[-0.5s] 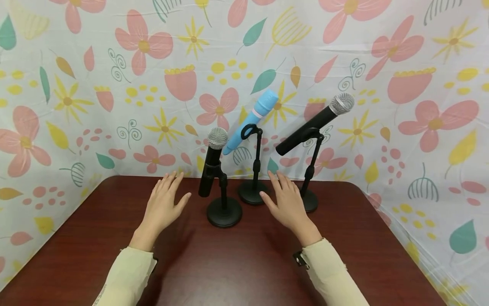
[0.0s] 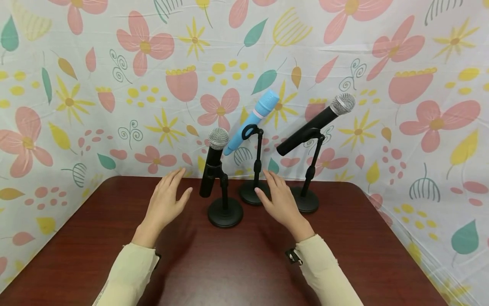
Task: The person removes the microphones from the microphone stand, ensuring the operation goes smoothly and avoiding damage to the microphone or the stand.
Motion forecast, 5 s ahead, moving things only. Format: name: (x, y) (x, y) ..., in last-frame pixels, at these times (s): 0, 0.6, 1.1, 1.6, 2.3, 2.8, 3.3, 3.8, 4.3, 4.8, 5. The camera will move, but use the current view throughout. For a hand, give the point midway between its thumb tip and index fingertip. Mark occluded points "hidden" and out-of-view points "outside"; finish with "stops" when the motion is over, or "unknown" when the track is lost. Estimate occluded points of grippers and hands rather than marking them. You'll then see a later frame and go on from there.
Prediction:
black microphone with silver mesh head: (212, 164) (212, 164) (212, 164) (212, 164) (212, 163) (211, 162) (201, 162) (196, 161) (193, 164) stops
short black microphone stand: (225, 201) (225, 201) (225, 201) (225, 201) (225, 201) (224, 201) (216, 201) (209, 202) stops
left hand: (196, 180) (200, 170) (207, 164) (212, 161) (219, 157) (217, 156) (209, 153) (204, 156) stops
right hand: (267, 180) (253, 176) (242, 177) (234, 186) (231, 194) (230, 195) (221, 194) (214, 196) stops

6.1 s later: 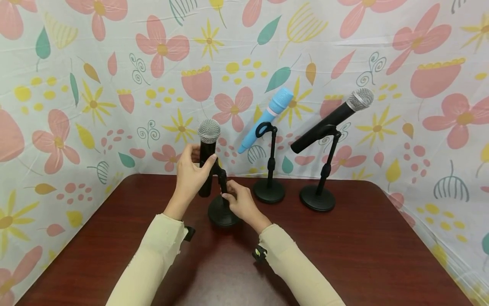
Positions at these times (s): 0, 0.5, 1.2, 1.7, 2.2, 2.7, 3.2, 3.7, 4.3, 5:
black microphone with silver mesh head: (207, 158) (208, 155) (208, 153) (208, 151) (206, 144) (203, 140) (197, 136) (195, 134) (175, 114) (182, 148)
left hand: (217, 153) (219, 149) (218, 147) (219, 144) (215, 138) (211, 133) (206, 129) (202, 128) (184, 110) (188, 137)

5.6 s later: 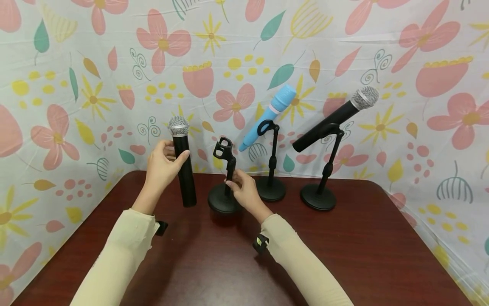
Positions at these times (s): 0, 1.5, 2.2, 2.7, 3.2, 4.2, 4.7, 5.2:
black microphone with silver mesh head: (183, 162) (185, 211) (189, 224) (191, 233) stops
short black microphone stand: (228, 182) (222, 176) (222, 176) (223, 176) (223, 175) (214, 174) stops
left hand: (190, 148) (195, 194) (200, 207) (203, 215) (205, 218) stops
right hand: (234, 180) (227, 174) (228, 173) (229, 172) (228, 172) (221, 170) stops

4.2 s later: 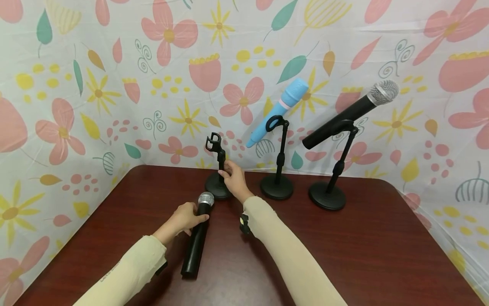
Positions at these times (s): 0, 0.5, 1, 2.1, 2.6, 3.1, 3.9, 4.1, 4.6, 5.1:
left hand: (211, 216) (211, 217) (211, 217) (212, 218) (212, 218) (209, 211) (216, 182) (218, 180) (229, 168) (248, 148)
right hand: (227, 167) (225, 169) (225, 167) (227, 168) (232, 170) (241, 173) (283, 165) (294, 162) (302, 161) (294, 159)

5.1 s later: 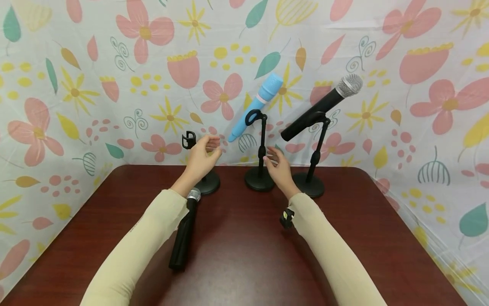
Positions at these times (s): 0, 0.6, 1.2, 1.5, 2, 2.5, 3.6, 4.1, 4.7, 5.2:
light blue toy microphone: (256, 107) (256, 107) (257, 106) (256, 106) (256, 107) (249, 106) (231, 110) (229, 112) stops
tall black microphone stand with ring clip: (262, 154) (262, 153) (262, 153) (262, 153) (261, 153) (258, 155) (247, 161) stops
left hand: (229, 142) (246, 120) (254, 112) (257, 110) (258, 110) (254, 109) (242, 110) (241, 113) stops
right hand: (274, 152) (270, 150) (269, 150) (269, 149) (268, 149) (265, 151) (252, 159) stops

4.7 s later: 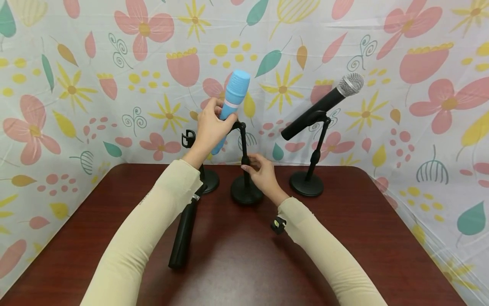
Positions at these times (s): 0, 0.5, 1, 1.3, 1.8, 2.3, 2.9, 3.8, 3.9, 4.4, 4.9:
light blue toy microphone: (228, 111) (227, 112) (220, 88) (216, 97) (211, 136) (213, 158) (215, 182) (212, 204) (211, 208) (211, 216) (210, 222)
left hand: (239, 112) (239, 111) (230, 86) (226, 94) (219, 124) (221, 147) (223, 169) (221, 191) (221, 195) (221, 203) (221, 207)

